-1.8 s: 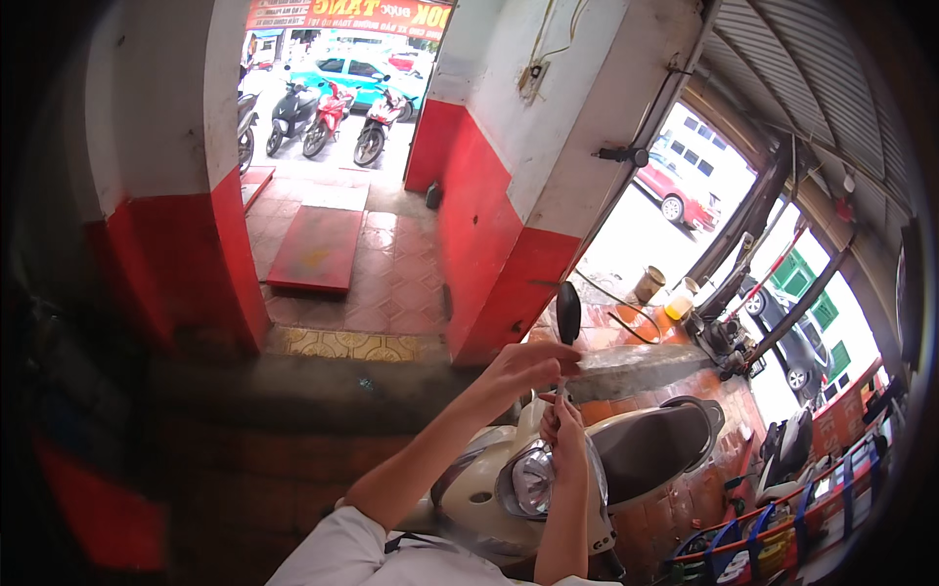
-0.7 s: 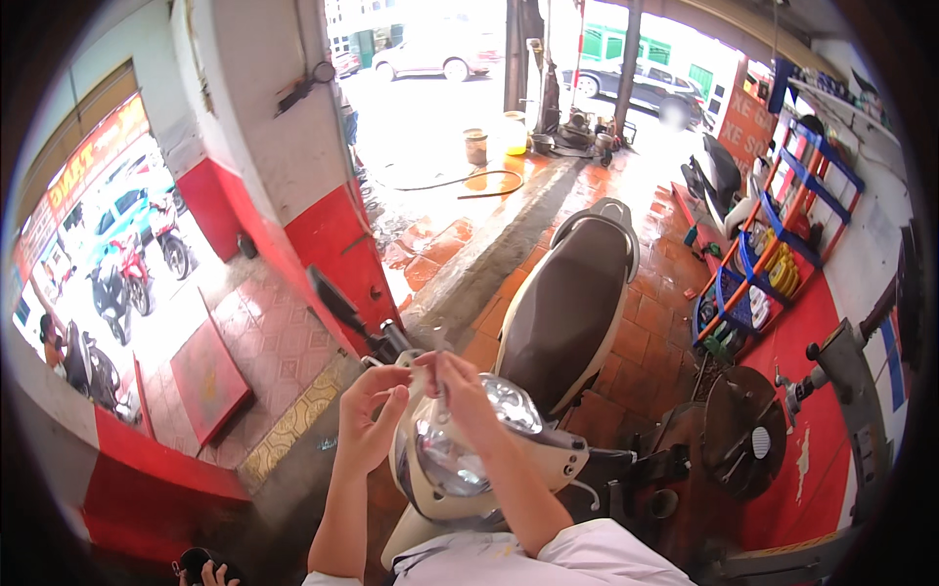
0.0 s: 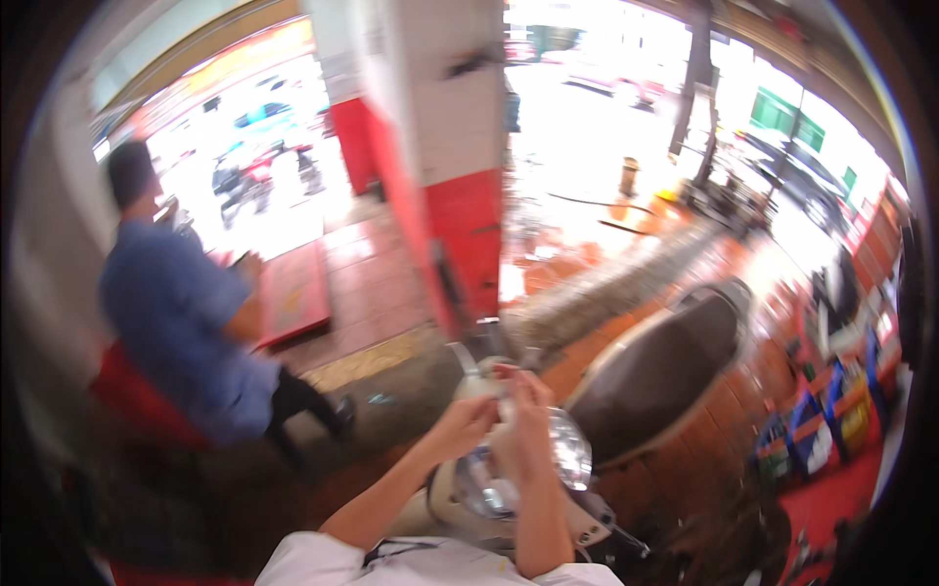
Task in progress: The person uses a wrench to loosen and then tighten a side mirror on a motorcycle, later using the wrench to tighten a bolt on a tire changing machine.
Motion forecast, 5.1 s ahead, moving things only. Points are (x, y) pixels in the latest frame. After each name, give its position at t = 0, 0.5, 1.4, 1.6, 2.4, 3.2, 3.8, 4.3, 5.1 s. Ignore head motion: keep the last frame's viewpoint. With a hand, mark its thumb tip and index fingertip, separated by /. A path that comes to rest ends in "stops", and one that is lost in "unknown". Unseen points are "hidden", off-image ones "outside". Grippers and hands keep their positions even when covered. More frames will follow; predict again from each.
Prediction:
short silver wrench: (493, 359) (457, 392) (484, 385) (486, 387) (492, 378) (484, 378) stops
left hand: (499, 407)/(498, 421) (449, 405)/(454, 409) (478, 396)/(487, 396) (481, 398)/(486, 384) (501, 396)/(487, 392) (500, 394)/(481, 394) (490, 392)/(479, 395) (489, 394)/(477, 396) (482, 405)/(479, 401)
right hand: (520, 375)/(502, 370) (507, 365)/(509, 352) (508, 366)/(499, 353) (509, 365)/(501, 354) (514, 366)/(518, 347) (475, 333)/(479, 335) (472, 317)/(474, 323) (466, 313)/(472, 330) (473, 310)/(478, 330)

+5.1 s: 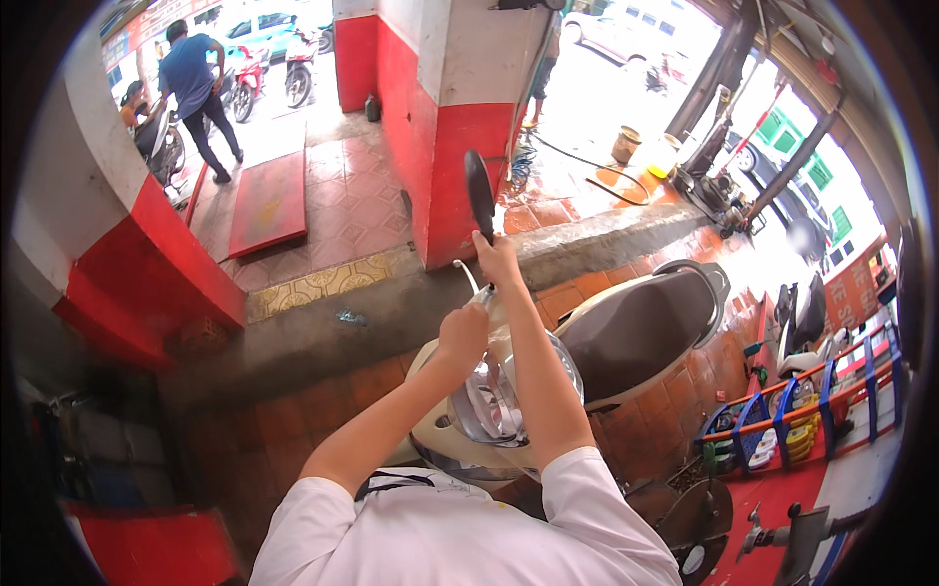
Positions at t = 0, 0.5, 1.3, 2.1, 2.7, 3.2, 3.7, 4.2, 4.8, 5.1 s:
black side mirror: (480, 190) (472, 192) (431, 203) (457, 194) (573, 232) (416, 230) (577, 289) (509, 186) (433, 215) (541, 200)
short silver wrench: (480, 299) (479, 303) (462, 293) (465, 305) (452, 319) (449, 325) (449, 327) (448, 320) (439, 326) (429, 324)
left hand: (475, 329)/(473, 323) (482, 321)/(469, 324) (455, 297)/(439, 298) (464, 311)/(445, 319) (447, 324)/(434, 335) (446, 330)/(434, 340) (447, 328)/(436, 339) (444, 326)/(431, 337) (434, 329)/(421, 340) (423, 330)/(412, 339)
right hand: (477, 231)/(477, 252) (470, 232)/(471, 247) (449, 245)/(458, 262) (460, 239)/(463, 254) (503, 248)/(503, 251) (459, 266)/(459, 255) (506, 283)/(509, 277) (488, 222)/(493, 230) (446, 246)/(453, 250) (505, 227)/(510, 230)

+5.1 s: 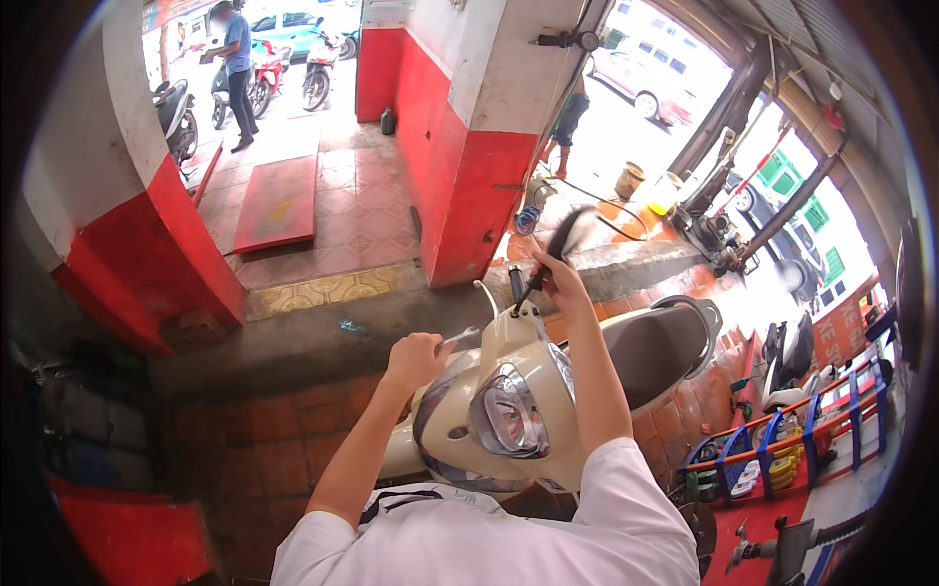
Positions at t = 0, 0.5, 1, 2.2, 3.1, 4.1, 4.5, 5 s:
black side mirror: (569, 233) (456, 267) (594, 255) (607, 293) (567, 232) (464, 245) (451, 244) (629, 273)
short silver wrench: (458, 338) (464, 342) (464, 346) (469, 340) (468, 348) (463, 356) stops
left hand: (453, 344)/(439, 352) (460, 347)/(446, 356) (459, 353)/(446, 361) (467, 348)/(455, 355) (465, 354)/(453, 362) (461, 359)/(450, 365) (471, 364)/(463, 369) (469, 358)/(461, 372)
right hand: (536, 254)/(538, 257) (479, 284)/(482, 283) (550, 270)/(557, 269) (546, 294)/(546, 290) (534, 251)/(541, 253) (484, 274)/(488, 280) (469, 278)/(479, 281) (587, 316)/(577, 321)

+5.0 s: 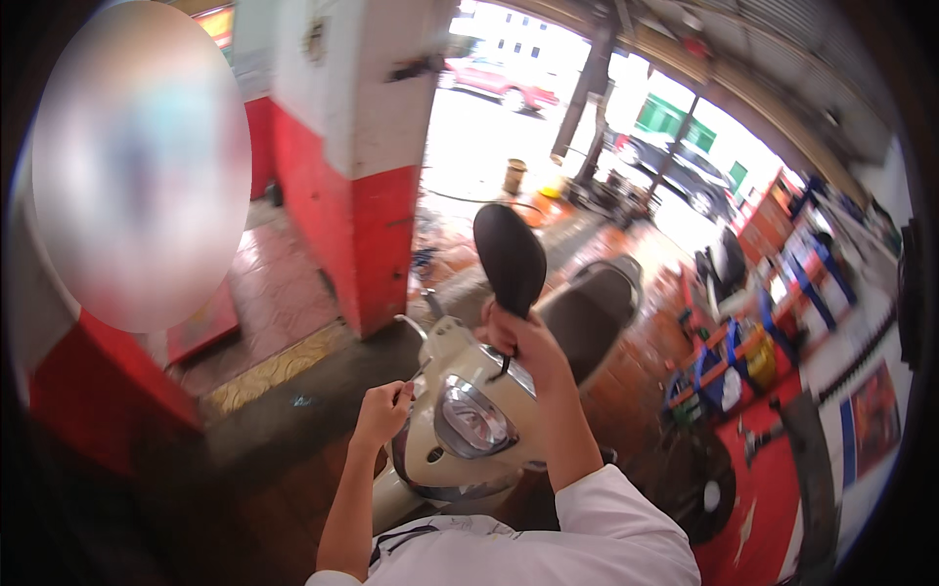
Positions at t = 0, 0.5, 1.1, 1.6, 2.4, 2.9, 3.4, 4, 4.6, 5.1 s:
black side mirror: (509, 256) (676, 516) (679, 526) (687, 461) stops
short silver wrench: (406, 387) (597, 487) (658, 508) (655, 484) (652, 493) (655, 497) (667, 512) (685, 507) stops
long silver wrench: hidden (687, 504) (687, 504) (687, 504) (687, 505) (681, 510) (680, 553) (674, 547) (601, 469) (634, 459)
left hand: (410, 384)/(409, 399) (586, 490)/(573, 498) (647, 513)/(642, 518) (640, 497)/(643, 491) (640, 502)/(640, 500) (645, 505)/(645, 504) (661, 514)/(658, 513) (682, 520)/(678, 519) (580, 440)/(576, 447) (531, 405)/(552, 415)
right hand: (494, 307)/(487, 315) (637, 537)/(633, 544) (647, 541)/(651, 537) (663, 473)/(667, 473) (674, 506)/(677, 510) (667, 515)/(666, 520) (664, 564)/(662, 565) (660, 560)/(657, 569) (605, 482)/(593, 479) (623, 485)/(620, 479)

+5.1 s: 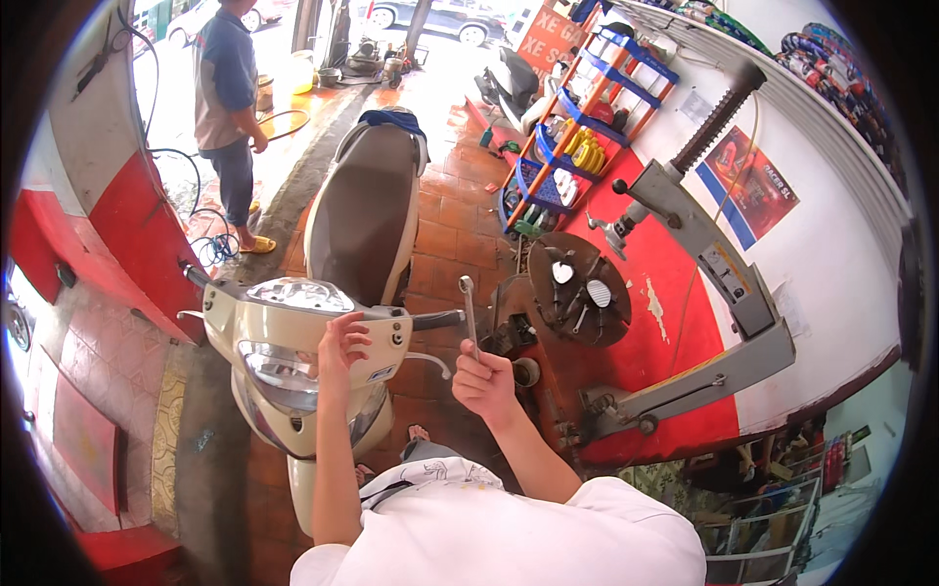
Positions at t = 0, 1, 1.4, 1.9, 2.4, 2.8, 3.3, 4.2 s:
long silver wrench: (471, 322) (420, 334) (419, 334) (415, 325) (421, 322) (425, 323) (421, 326) (428, 345)
left hand: (329, 321)/(362, 316) (399, 347)/(395, 330) (398, 347)/(394, 332) (359, 302)/(340, 300) (378, 339)/(368, 340) (447, 329)/(442, 317) (447, 322)/(440, 320) (392, 371)/(380, 357)
right hand: (482, 351)/(473, 347) (444, 335)/(443, 331) (424, 337)/(442, 334) (427, 332)/(426, 324) (432, 312)/(436, 312) (438, 323)/(441, 320) (430, 315)/(441, 320) (435, 345)/(440, 357)

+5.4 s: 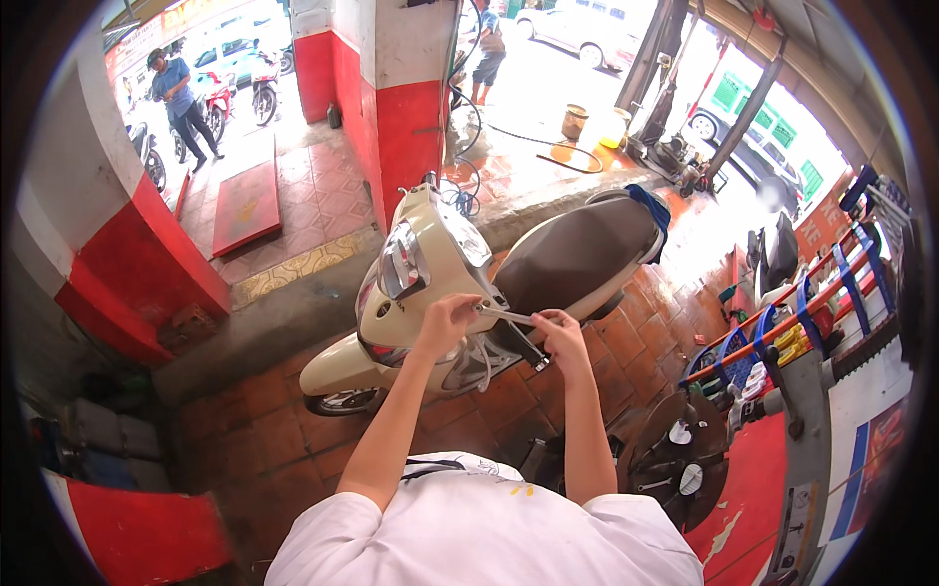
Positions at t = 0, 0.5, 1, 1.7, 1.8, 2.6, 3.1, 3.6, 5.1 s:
long silver wrench: (514, 316) (472, 272) (452, 330) (473, 286) (463, 281) (484, 292) (465, 317) (494, 296) (510, 281)
left hand: (474, 313)/(478, 298) (482, 315)/(469, 306) (418, 307)/(416, 295) (481, 314)/(466, 302) (470, 318)/(455, 308) (414, 282)/(416, 284) (345, 273)/(371, 275) (415, 277)/(413, 267) (511, 291)/(507, 282)
right hand: (538, 311)/(538, 318) (458, 247)/(469, 233) (429, 334)/(438, 330) (456, 263)/(473, 260) (445, 278)/(457, 257) (492, 255)/(494, 265) (438, 327)/(450, 329) (501, 258)/(510, 267) (507, 273)/(511, 270)

